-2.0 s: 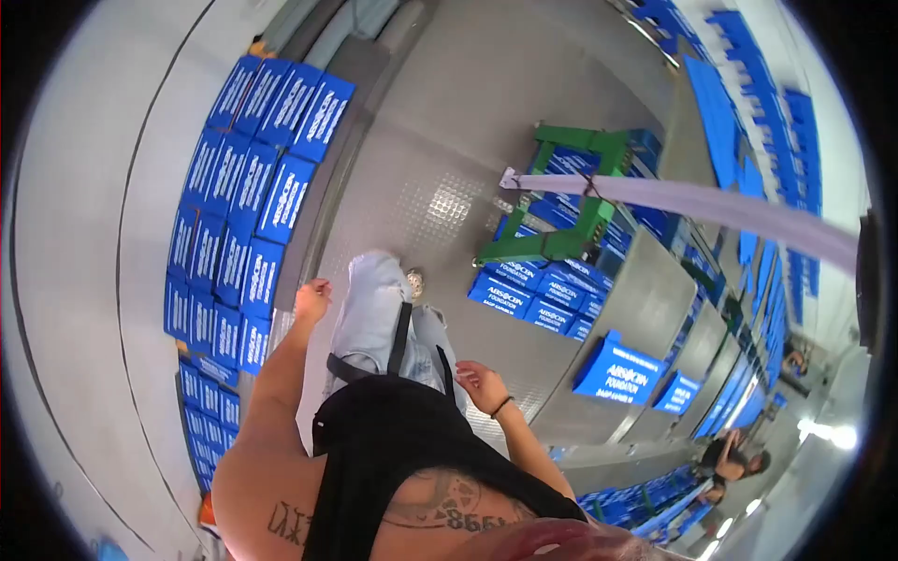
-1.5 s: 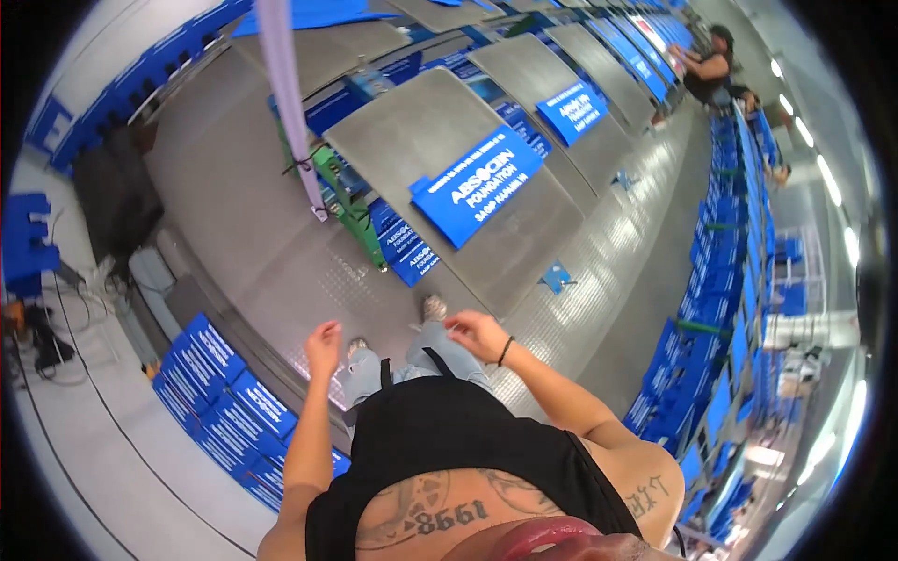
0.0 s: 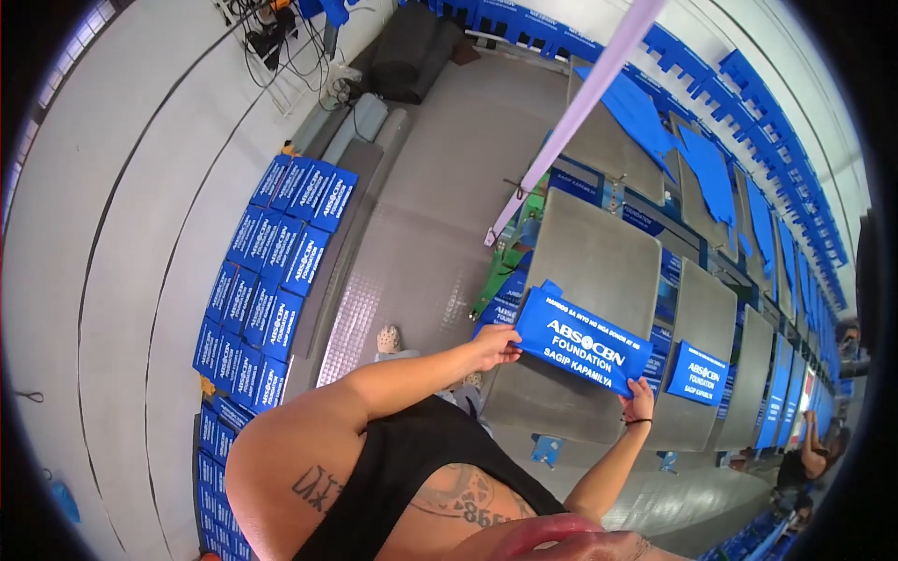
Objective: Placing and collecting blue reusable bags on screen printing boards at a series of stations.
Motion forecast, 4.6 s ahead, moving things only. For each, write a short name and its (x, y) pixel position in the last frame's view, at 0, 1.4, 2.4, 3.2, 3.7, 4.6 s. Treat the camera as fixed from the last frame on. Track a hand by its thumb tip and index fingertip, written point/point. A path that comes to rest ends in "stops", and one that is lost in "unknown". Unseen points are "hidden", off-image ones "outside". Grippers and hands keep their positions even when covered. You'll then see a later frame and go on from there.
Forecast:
blue printed reusable bag: (582, 344) (378, 117) (302, 139) stops
left hand: (520, 336)/(519, 328) (345, 157)/(345, 154) (288, 161)/(282, 166) (352, 195)/(348, 192) (325, 295)/(320, 293) (369, 338)/(370, 333)
right hand: (629, 379)/(631, 372) (433, 120)/(427, 120) (323, 118)/(323, 114) (416, 192)/(412, 190) (439, 242)/(440, 235) (422, 412)/(432, 402)

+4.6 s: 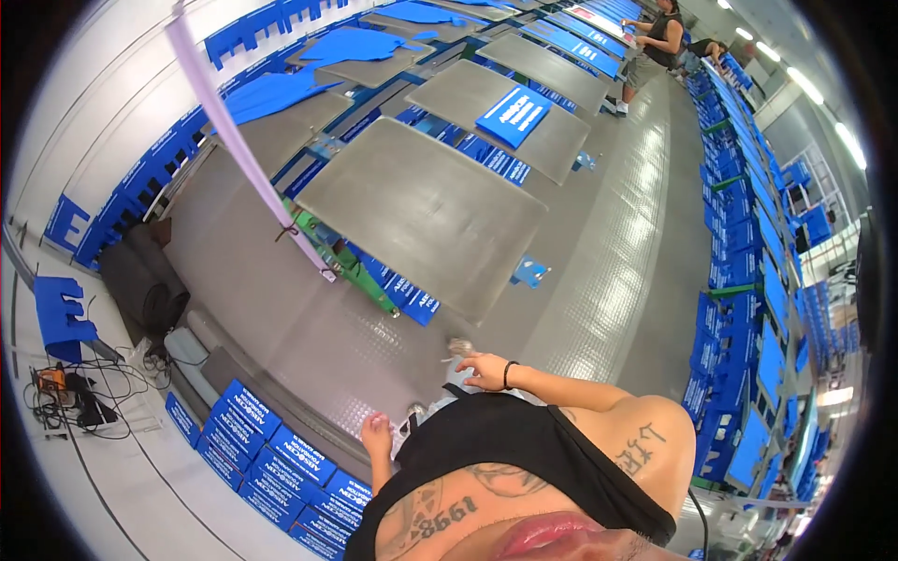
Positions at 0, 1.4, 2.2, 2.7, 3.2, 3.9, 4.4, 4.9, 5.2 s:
blue printed reusable bag: (514, 115) (520, 111) (543, 131) (597, 254) (567, 447) (326, 509) (216, 375) (183, 366) (182, 392)
left hand: (385, 416)/(381, 414) (499, 162)/(486, 174) (522, 170)/(511, 177) (597, 323)/(568, 328) (564, 472)/(547, 475) (359, 538)/(353, 532) (229, 413)/(229, 409) (219, 401)/(223, 405) (213, 416)/(219, 418)
right hand: (466, 384)/(458, 372) (532, 115)/(535, 117) (537, 121)/(534, 121) (538, 184)/(520, 184) (491, 376)/(470, 392) (315, 416)/(302, 415) (277, 317)/(273, 309) (202, 320)/(203, 320) (184, 358)/(181, 358)

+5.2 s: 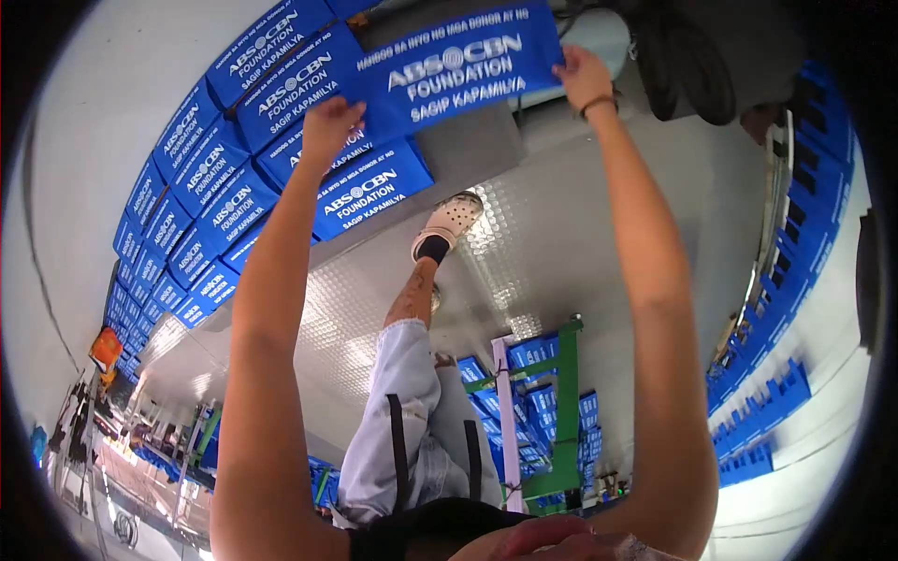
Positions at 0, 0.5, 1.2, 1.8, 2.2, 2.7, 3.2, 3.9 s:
blue printed reusable bag: (452, 70) (441, 21) (428, 30) (428, 30) (428, 30) (428, 30) (428, 30) hidden
left hand: (364, 105)/(358, 113) (369, 44)/(357, 50) (423, 166)/(424, 145) (279, 365)/(278, 358) (281, 397)/(281, 386) (303, 457)/(301, 451) (398, 550)/(401, 550) (447, 557)/(450, 557)
right hand: (552, 66)/(558, 51) outside (491, 327)/(498, 311) (386, 468)/(390, 455) (345, 469)/(344, 459) (305, 462)/(309, 455) (335, 486)/(334, 481) (371, 499)/(371, 496)

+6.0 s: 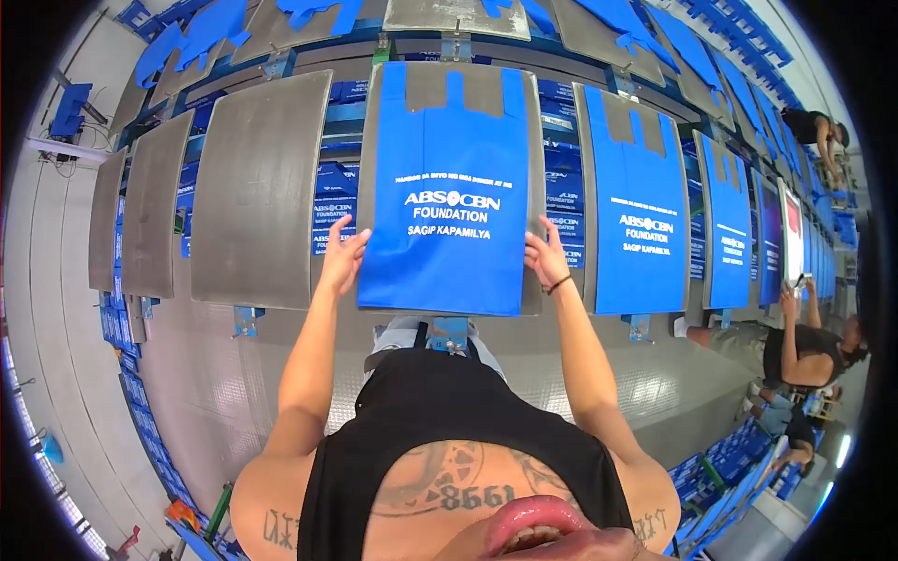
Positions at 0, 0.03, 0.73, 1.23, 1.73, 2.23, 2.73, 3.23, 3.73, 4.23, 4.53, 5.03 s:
blue printed reusable bag: (446, 203) (447, 204) (454, 205) (447, 175) (446, 110) (450, 80) (449, 78) (454, 92) (460, 63) (454, 188) (445, 175) (454, 174)
left hand: (366, 237)/(351, 219) (370, 234)/(353, 214) (383, 165)/(378, 149) (361, 123)/(362, 110) (340, 66)/(342, 51) (341, 40)/(344, 30) (334, 32)/(337, 27) (336, 48)/(339, 33) (331, 43)/(332, 34) (354, 211)/(354, 206) (369, 145)/(369, 140) (375, 184)/(359, 167)
right hand: (528, 237)/(534, 221) (526, 231)/(534, 215) (529, 176)/(538, 162) (548, 130)/(547, 119) (565, 73)/(563, 64) (566, 56)/(564, 50) (571, 55)/(567, 38) (579, 66)/(577, 55) (601, 76)/(594, 71) (549, 219)/(547, 215) (527, 149)/(528, 145) (530, 200)/(544, 180)

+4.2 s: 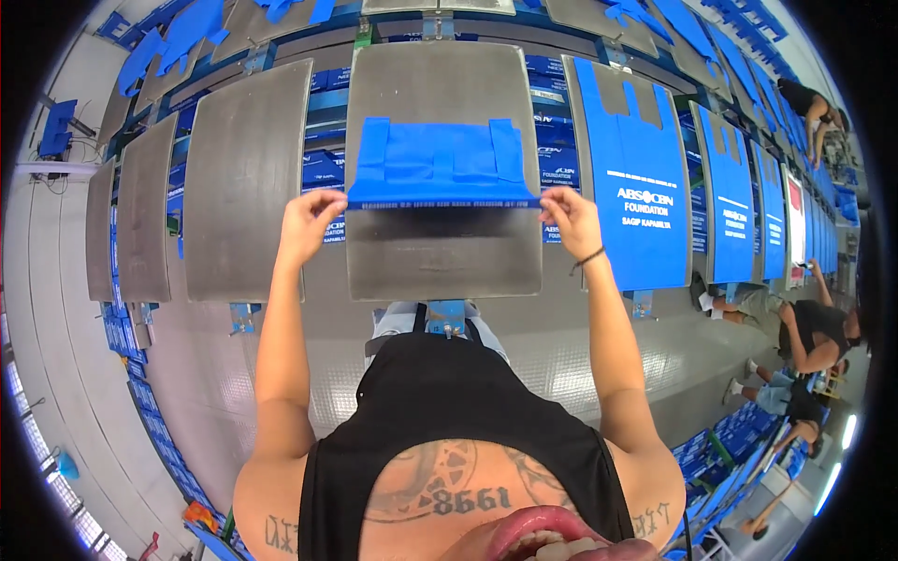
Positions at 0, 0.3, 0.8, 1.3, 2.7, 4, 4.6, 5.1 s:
blue printed reusable bag: (442, 171) (435, 158) (443, 156) stops
blue printed reusable bag: (638, 194) (638, 194) (638, 194) (638, 194) (726, 137) (624, 222) (643, 210) (685, 134)
left hand: (341, 202)/(342, 197) (354, 132)/(354, 128) (363, 172)/(346, 156) (373, 172)/(358, 161) (703, 82)/(690, 68) (592, 192)/(575, 167) (603, 164)/(598, 149) (647, 80)/(642, 73)
right hand: (545, 198)/(542, 195) (519, 127)/(520, 123) (524, 178)/(538, 158) (535, 204)/(542, 190) (771, 164)/(769, 151) (665, 197)/(668, 185) (693, 189)/(689, 176) (745, 140)/(746, 133)

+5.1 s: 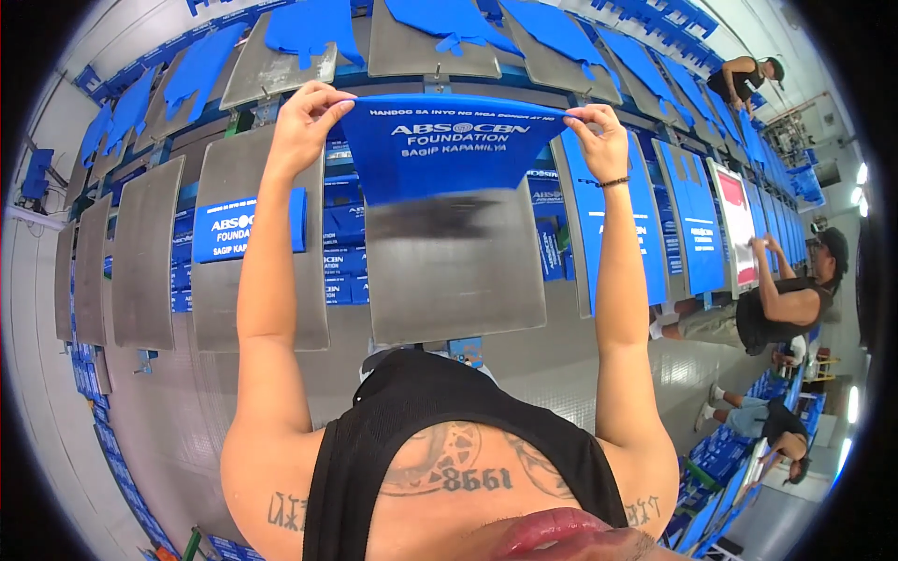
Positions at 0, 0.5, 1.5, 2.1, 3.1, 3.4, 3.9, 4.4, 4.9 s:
blue printed reusable bag: (452, 146) (463, 219) (445, 251) (444, 249) (450, 245) (449, 250) (437, 244) (263, 390) (171, 463)
left hand: (351, 109)/(353, 103) (365, 237)/(367, 227) (383, 255)/(370, 239) (398, 287)/(374, 276) (391, 268)/(377, 276) (395, 276)/(383, 278) (379, 281)/(360, 268) (253, 446)/(245, 429) (187, 501)/(188, 495)
right hand: (568, 123)/(570, 115) (565, 238)/(562, 229) (522, 238)/(523, 227) (552, 310)/(552, 300) (516, 255)/(522, 256) (524, 253)/(527, 252) (507, 230)/(501, 222) (306, 323)/(279, 310) (171, 413)/(156, 404)

